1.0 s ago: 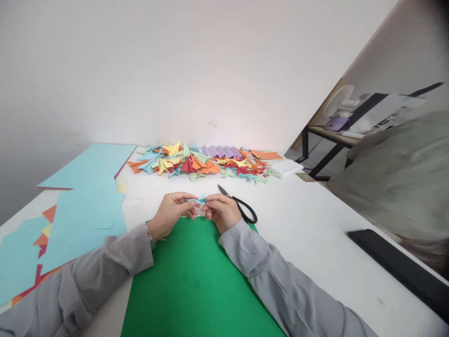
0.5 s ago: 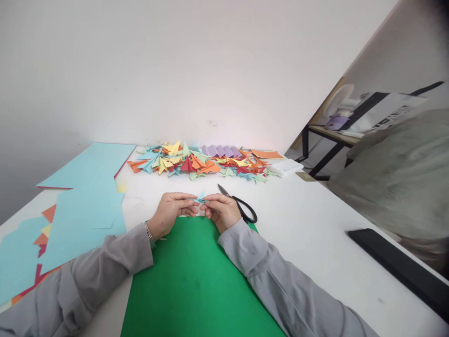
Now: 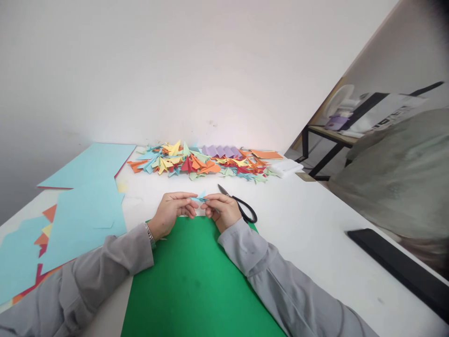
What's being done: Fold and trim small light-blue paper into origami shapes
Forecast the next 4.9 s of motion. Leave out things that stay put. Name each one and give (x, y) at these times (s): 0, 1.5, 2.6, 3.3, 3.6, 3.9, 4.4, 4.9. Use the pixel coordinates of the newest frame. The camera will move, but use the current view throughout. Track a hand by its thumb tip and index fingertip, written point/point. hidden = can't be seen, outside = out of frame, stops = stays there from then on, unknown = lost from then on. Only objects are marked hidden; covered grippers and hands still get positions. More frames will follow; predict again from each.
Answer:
left hand: (194, 200)/(198, 196) (195, 200)/(196, 196) (188, 198)/(194, 194) (200, 205)/(201, 202) (198, 204)/(198, 202) (200, 202)/(197, 199) (201, 207)/(194, 199) (200, 207)/(194, 200)
right hand: (206, 202)/(205, 198) (206, 201)/(206, 198) (207, 201)/(206, 198) (204, 204)/(203, 201) (202, 205)/(202, 203) (202, 206)/(201, 205) (198, 206)/(205, 202) (198, 204)/(202, 207)

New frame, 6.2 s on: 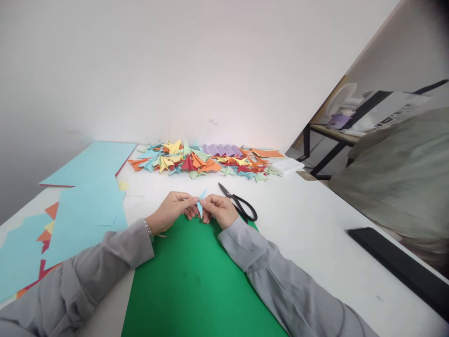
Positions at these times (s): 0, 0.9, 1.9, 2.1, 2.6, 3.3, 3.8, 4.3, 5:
left hand: (201, 198)/(198, 210) (200, 200)/(196, 212) (202, 204)/(197, 205) (201, 205)/(197, 205) (200, 206)/(197, 208) (199, 199)/(197, 209) (197, 201)/(196, 195) stops

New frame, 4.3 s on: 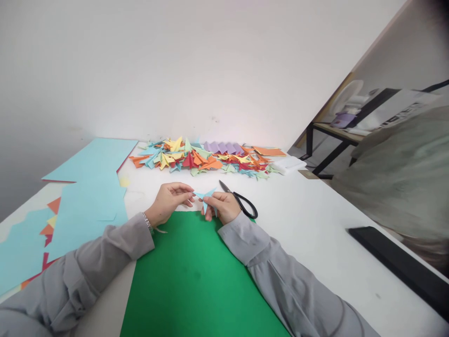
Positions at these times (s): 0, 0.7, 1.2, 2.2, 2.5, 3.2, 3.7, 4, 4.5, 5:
left hand: (196, 195)/(194, 192) (195, 196)/(194, 190) (196, 194)/(194, 191) (200, 197)/(198, 192) (200, 202)/(198, 196) (197, 196)/(198, 194) (198, 202)/(196, 196) (198, 203)/(198, 197) (201, 204)/(198, 199) (199, 206)/(199, 199)

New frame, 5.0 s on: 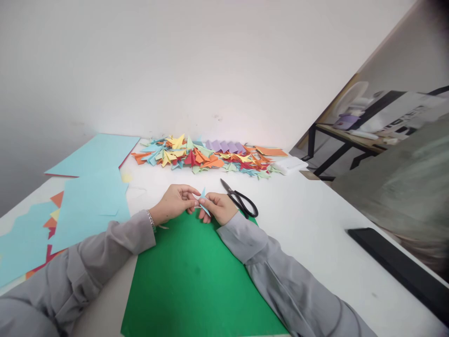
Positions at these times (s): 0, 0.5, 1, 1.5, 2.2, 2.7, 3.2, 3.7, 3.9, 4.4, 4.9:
left hand: (200, 204)/(200, 197) (200, 201)/(201, 191) (198, 193)/(199, 197) (199, 198)/(197, 201) (199, 194)/(194, 198) (199, 190)/(197, 198) (204, 202)/(199, 205) (200, 201)/(200, 199) (195, 203)/(199, 197) (199, 197)/(196, 200) (195, 195)/(195, 197)
right hand: (197, 199)/(202, 208) (199, 195)/(203, 204) (201, 194)/(205, 203) (204, 191)/(206, 201) (205, 191)/(207, 202) (204, 191)/(206, 202) (199, 196)/(201, 207) (201, 195)/(203, 204) (202, 194)/(204, 203) (204, 193)/(204, 203) (207, 190)/(210, 201)

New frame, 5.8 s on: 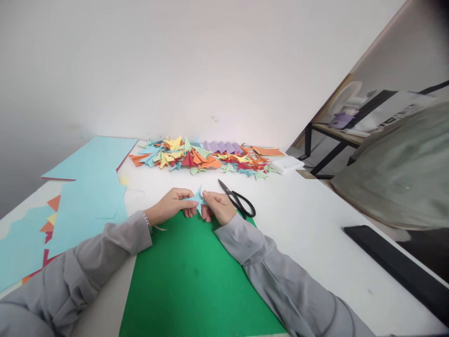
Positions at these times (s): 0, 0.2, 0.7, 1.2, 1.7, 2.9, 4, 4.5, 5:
left hand: (201, 204)/(195, 209) (202, 205)/(197, 209) (202, 202)/(194, 206) (203, 209)/(192, 209) (203, 209)/(194, 211) (201, 207)/(192, 211) (196, 198)/(188, 205) (194, 191)/(191, 200) (201, 200)/(195, 208)
right hand: (201, 191)/(202, 209) (196, 200)/(202, 211) (198, 202)/(200, 207) (198, 203)/(200, 211) (198, 203)/(199, 211) (196, 202)/(200, 214) (199, 198)/(203, 209) (203, 194)/(205, 205) (197, 200)/(202, 210)

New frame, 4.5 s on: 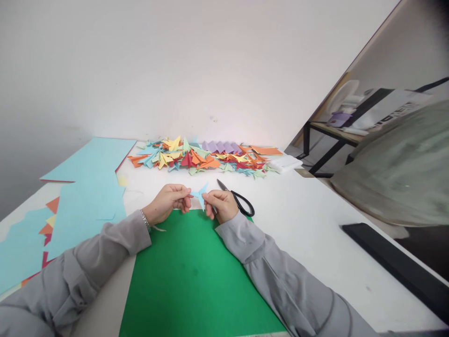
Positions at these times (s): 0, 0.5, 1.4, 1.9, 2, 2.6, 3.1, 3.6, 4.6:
left hand: (193, 190)/(190, 199) (200, 200)/(194, 207) (192, 192)/(188, 199) (187, 186)/(183, 191) (190, 189)/(187, 191) (201, 205)/(195, 200) (195, 196)/(191, 194) (197, 202)/(194, 200) (196, 200)/(198, 196)
right hand: (201, 193)/(204, 204) (196, 199)/(201, 210) (202, 194)/(205, 205) (204, 192)/(208, 203) (201, 193)/(206, 204) (201, 194)/(199, 210) (207, 188)/(209, 187) (195, 201)/(199, 199) (197, 201)/(203, 201)

